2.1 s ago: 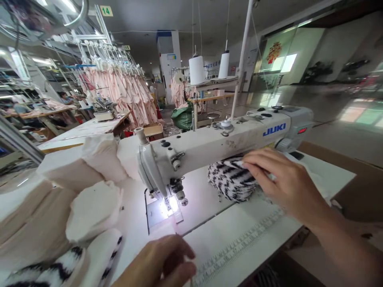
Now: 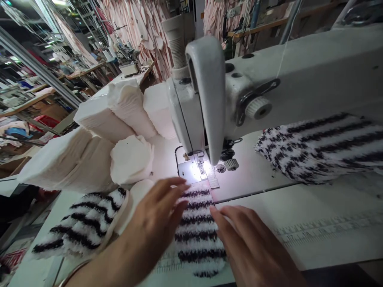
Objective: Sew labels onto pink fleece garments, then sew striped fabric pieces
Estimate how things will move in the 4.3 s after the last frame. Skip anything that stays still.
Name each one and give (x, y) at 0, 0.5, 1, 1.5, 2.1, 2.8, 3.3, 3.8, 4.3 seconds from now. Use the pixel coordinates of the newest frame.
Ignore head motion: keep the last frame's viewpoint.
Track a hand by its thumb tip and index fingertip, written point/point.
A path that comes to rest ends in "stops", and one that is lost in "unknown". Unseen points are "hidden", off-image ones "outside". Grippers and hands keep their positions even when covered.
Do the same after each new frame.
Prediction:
black-and-white striped fleece piece: (199, 230) (194, 204) (194, 200) (193, 200) (190, 180) (186, 173) (183, 172) (185, 190) (196, 187)
left hand: (185, 204)/(194, 188) (186, 197)/(201, 181) (187, 194)/(198, 188) (187, 214)/(197, 214) (187, 192)/(194, 189) (185, 184)/(187, 184) (184, 185)/(194, 182) (186, 186)/(196, 183) (195, 192)/(197, 183)
right hand: (228, 233)/(211, 211) (216, 198)/(199, 183) (234, 201)/(205, 184) (224, 247)/(200, 221) (216, 216)/(193, 197) (229, 190)/(202, 181) (218, 209)/(194, 187) (219, 204)/(196, 182) (226, 188)/(202, 176)

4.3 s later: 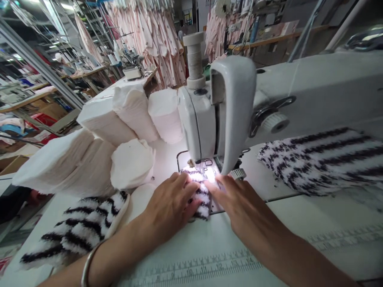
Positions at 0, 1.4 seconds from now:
black-and-white striped fleece piece: (199, 194) (183, 167)
left hand: (197, 199)/(199, 189) (193, 193)/(201, 185)

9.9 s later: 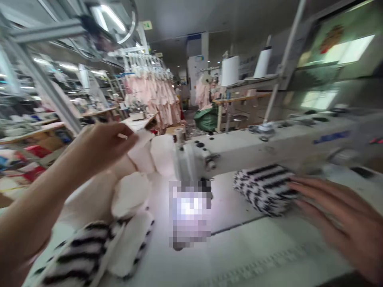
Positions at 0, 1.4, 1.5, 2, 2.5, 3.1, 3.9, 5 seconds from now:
black-and-white striped fleece piece: hidden (221, 260) (213, 267) (193, 259) (194, 255) (193, 250) (194, 252) (189, 233)
left hand: (139, 143)/(136, 147) (219, 248)/(236, 250) (215, 254)/(223, 248) (186, 240)/(188, 237) (187, 237)/(187, 225) (184, 218)/(183, 220) (187, 230)/(201, 220) (182, 223)/(193, 213)

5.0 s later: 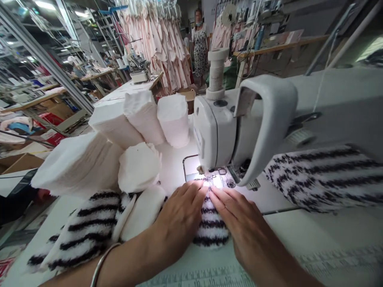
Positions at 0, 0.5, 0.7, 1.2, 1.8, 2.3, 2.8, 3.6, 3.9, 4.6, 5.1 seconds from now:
black-and-white striped fleece piece: (208, 217) (208, 218) (208, 218) (212, 217) (209, 214) (204, 195) (197, 181) (192, 186) (202, 195) (210, 199) (204, 193)
left hand: (199, 206)/(213, 195) (201, 232)/(208, 238) (206, 225)/(207, 231) (203, 228)/(205, 233) (200, 238)/(220, 230) (202, 208)/(216, 201) (194, 201)/(201, 195) (195, 199)/(202, 197) (200, 202)/(204, 197) (210, 209)/(209, 200) (210, 222)/(215, 218)
right hand: (239, 217)/(210, 194) (250, 259)/(225, 238) (246, 233)/(221, 227) (242, 221)/(227, 224) (236, 279)/(212, 243) (235, 238)/(207, 213) (236, 211)/(207, 196) (233, 225)/(206, 200) (234, 212)/(205, 200) (247, 208)/(223, 203) (263, 238)/(227, 210)

